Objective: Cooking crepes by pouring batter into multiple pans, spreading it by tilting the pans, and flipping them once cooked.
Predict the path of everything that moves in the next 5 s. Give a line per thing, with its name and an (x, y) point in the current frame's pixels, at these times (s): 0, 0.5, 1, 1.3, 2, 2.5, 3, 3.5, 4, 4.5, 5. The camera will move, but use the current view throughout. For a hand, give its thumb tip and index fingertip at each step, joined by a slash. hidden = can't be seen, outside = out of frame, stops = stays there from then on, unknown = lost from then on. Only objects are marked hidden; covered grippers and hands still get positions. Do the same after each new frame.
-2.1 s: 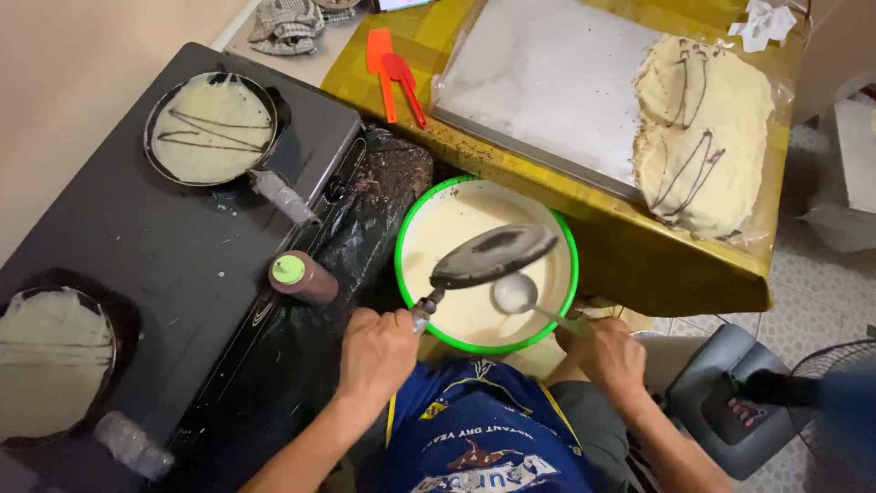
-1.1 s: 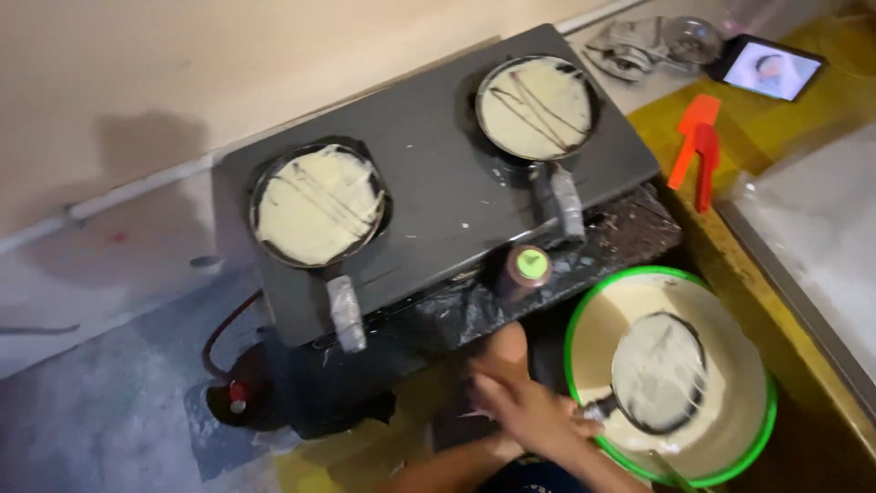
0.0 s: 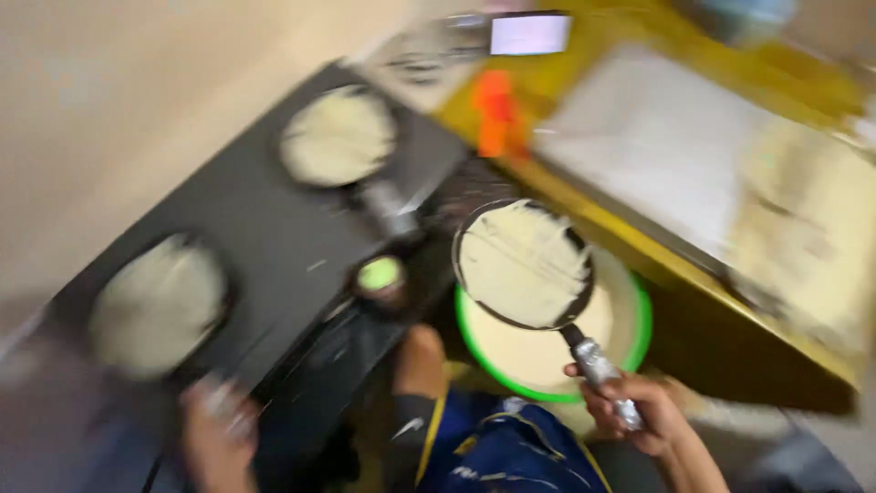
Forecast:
small black frying pan with foil-wrapped handle: (524, 264) (840, 167) (818, 126) (512, 184) (314, 314) (551, 343) (536, 328) (179, 335) (490, 317) (520, 300) (535, 298)
metal ladle with green handle: (608, 405) (608, 405) (608, 405) (608, 405) (608, 405) (608, 405) (608, 405) (608, 405) (596, 397) (661, 349) (604, 336)
chocolate squeeze bottle with green cap: (381, 283) (381, 283) (381, 283) (381, 283) (413, 291) (592, 328) (630, 387) (378, 300) stops
right hand: (604, 390)/(571, 374) (821, 285)/(856, 255) (809, 247)/(841, 219) (593, 305)/(562, 310) (397, 301)/(422, 270) (594, 358)/(592, 344) (588, 384)/(623, 360) (366, 327)/(386, 278) (611, 409)/(614, 416) (729, 395)/(726, 389) (674, 409)/(673, 375)

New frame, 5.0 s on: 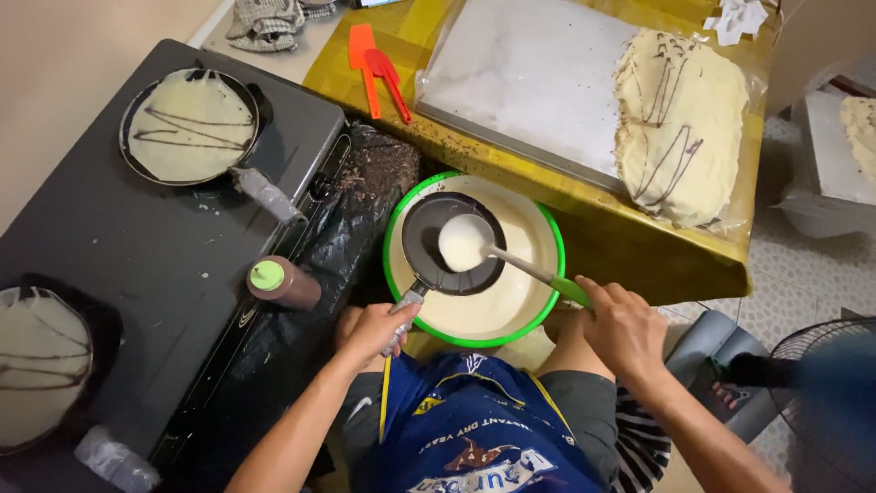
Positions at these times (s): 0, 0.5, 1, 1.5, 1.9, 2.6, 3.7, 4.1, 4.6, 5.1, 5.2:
small black frying pan with foil-wrapped handle: (453, 244) (436, 231) (478, 217) (495, 271) (506, 257) (482, 265) (443, 231) (433, 238) (198, 119) (201, 126) (207, 126)
small black frying pan with foil-wrapped handle: (189, 127) (189, 127) (189, 127) (189, 127) (189, 127) (189, 127) (189, 127) (193, 120) (442, 52) (721, 99) (745, 76)
metal ladle with green handle: (517, 263) (515, 218) (512, 256) (522, 264) (557, 251) (565, 241) (551, 328) stops
left hand: (418, 305)/(406, 324) (409, 314)/(415, 336) (461, 302)/(459, 324) (462, 316)/(447, 335) (454, 337)/(447, 354) (436, 338)/(427, 350) (411, 318)/(393, 327) (422, 325)/(424, 348) (271, 176)/(289, 192) (217, 181)/(262, 194) (220, 176)/(265, 195)
right hand: (589, 314)/(583, 283) (590, 274)/(582, 241) (598, 309)/(583, 279) (573, 313)/(576, 289) (613, 311)/(620, 285) (606, 298)/(615, 276) (528, 260)/(527, 261) (246, 179)/(248, 199) (514, 171)/(492, 175) (693, 221)/(692, 227) (712, 200)/(735, 175)

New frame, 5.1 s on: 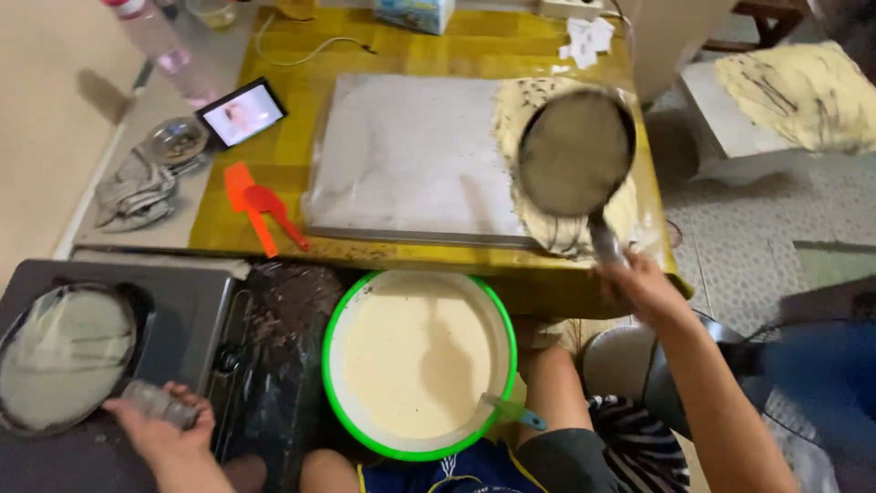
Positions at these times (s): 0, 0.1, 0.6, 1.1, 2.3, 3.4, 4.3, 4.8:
small black frying pan with foil-wrapped handle: (576, 152) (591, 121) (560, 110) (176, 405) (436, 403) outside (379, 368) (366, 357)
metal ladle with green handle: (509, 409) (509, 409) (509, 409) (509, 409) (509, 409) (509, 409) (519, 352) (441, 367)
chocolate squeeze bottle with green cap: (244, 475) (244, 475) hidden hidden (511, 427) hidden outside outside
left hand: (102, 406)/(164, 391) (101, 405)/(166, 393) (262, 448)/(336, 419) (366, 482)/(358, 458) outside outside (359, 462)/(337, 478) (354, 446)/(358, 468)
right hand: (599, 269)/(600, 273) (610, 238)/(622, 208) (613, 198)/(617, 160) (348, 447)/(339, 484) (486, 444)/(496, 429) (292, 488)/(291, 444) (589, 362)/(576, 346) (535, 391)/(507, 369)

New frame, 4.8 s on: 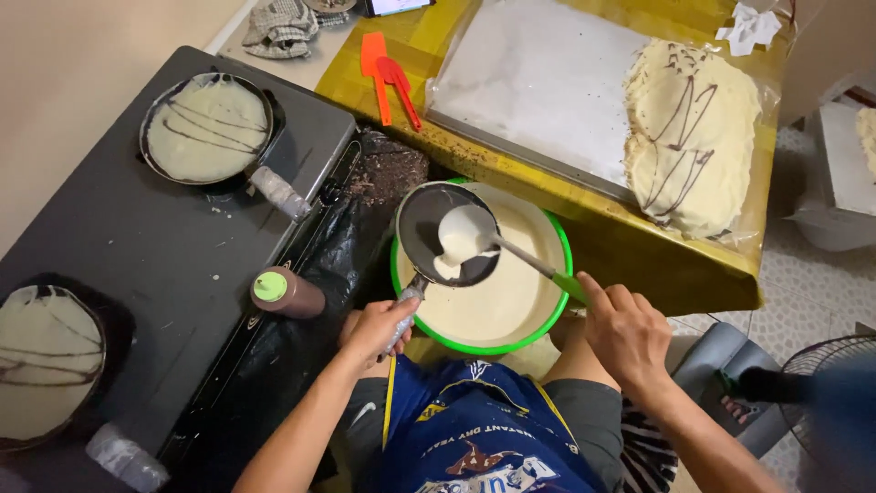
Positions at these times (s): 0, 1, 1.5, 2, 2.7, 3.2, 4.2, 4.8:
small black frying pan with foil-wrapped handle: (41, 363) (41, 363) (41, 363) (41, 363) (41, 363) (41, 363) outside (357, 228)
small black frying pan with foil-wrapped handle: (448, 234) (494, 258) (520, 270) (531, 261) (460, 276) (471, 260) (337, 241) (3, 378)
metal ladle with green handle: (523, 256) (536, 257) (566, 260) (601, 250) (575, 281) (537, 334) (555, 344) (555, 344)
left hand: (416, 300)/(410, 323) (456, 308)/(454, 333) (460, 342)/(452, 356) (479, 363)/(475, 378) (423, 348)/(403, 353) (401, 330)/(386, 340) (294, 352)/(307, 359) (132, 422)/(166, 423)
right hand: (601, 307)/(583, 278) (612, 314)/(596, 277) (616, 321)/(614, 288) (674, 335)/(654, 292) (617, 326)/(617, 306) (562, 357)/(553, 345) (44, 457)/(53, 471) (470, 317)/(474, 325)

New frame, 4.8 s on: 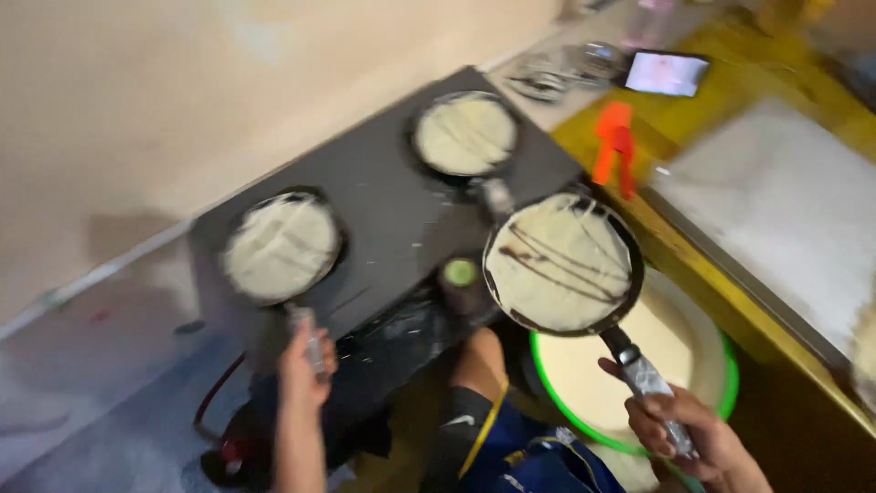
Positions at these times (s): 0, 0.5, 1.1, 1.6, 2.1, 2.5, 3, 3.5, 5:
small black frying pan with foil-wrapped handle: (563, 264) outside outside (474, 245) (368, 297) (594, 365) (627, 365) (352, 255) (642, 342)
metal ladle with green handle: (679, 473) (679, 473) (679, 473) (679, 473) (679, 473) (679, 473) (679, 473) hidden (718, 412)
chocolate squeeze bottle with green cap: (463, 282) (463, 282) (463, 282) (476, 286) (489, 291) (650, 395) (725, 467) (486, 293) (463, 291)
right hand: (643, 396)/(639, 406) outside outside (509, 385)/(505, 405) (466, 296)/(490, 271) (628, 422)/(656, 393) (670, 472)/(699, 434) (469, 317)/(489, 276) outside/(772, 462)

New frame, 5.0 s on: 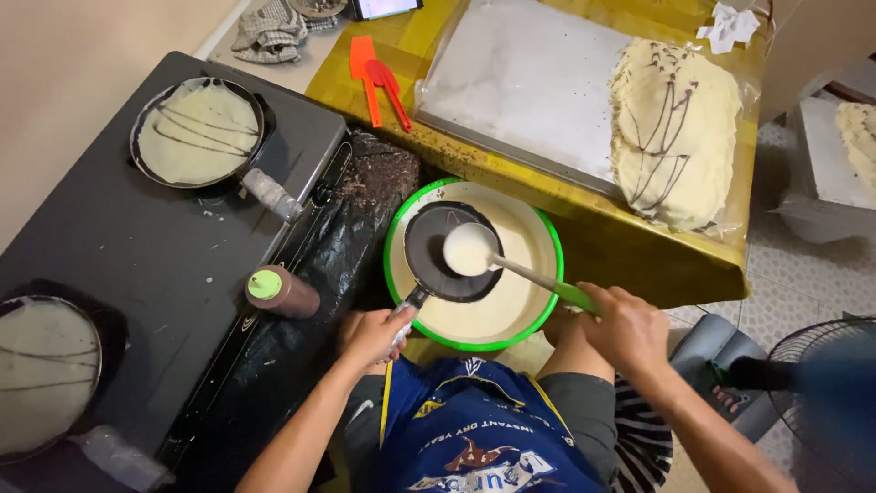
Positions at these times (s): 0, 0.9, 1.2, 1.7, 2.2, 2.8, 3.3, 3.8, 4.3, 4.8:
small black frying pan with foil-wrapped handle: (453, 251) (442, 224) (483, 257) (479, 261) (505, 260) (454, 265) (459, 264) (447, 247) (365, 165) (201, 142)
small black frying pan with foil-wrapped handle: (199, 133) (199, 133) (199, 133) (199, 133) (199, 133) (199, 133) (199, 133) (199, 133) (190, 98) (488, 151)
metal ladle with green handle: (527, 275) (515, 259) (513, 253) (526, 256) (542, 242) (565, 254) (528, 324) (532, 327) (536, 330) (541, 332)
left hand: (413, 310)/(406, 331) (449, 325)/(450, 342) (449, 310)/(444, 334) (439, 323)/(423, 341) (451, 343)/(447, 361) (419, 341)/(393, 349) (401, 322)/(391, 337) (420, 334)/(401, 345) (363, 274)/(367, 268) (257, 191)/(273, 200)
right hand: (584, 317)/(582, 288) (598, 298)/(576, 282) (566, 300)/(567, 270) (566, 309)/(572, 286) (594, 295)/(599, 266) (606, 304)/(612, 284) (560, 345)/(547, 329) (491, 285)/(494, 285) (260, 152)/(257, 164) (559, 248)/(532, 243)

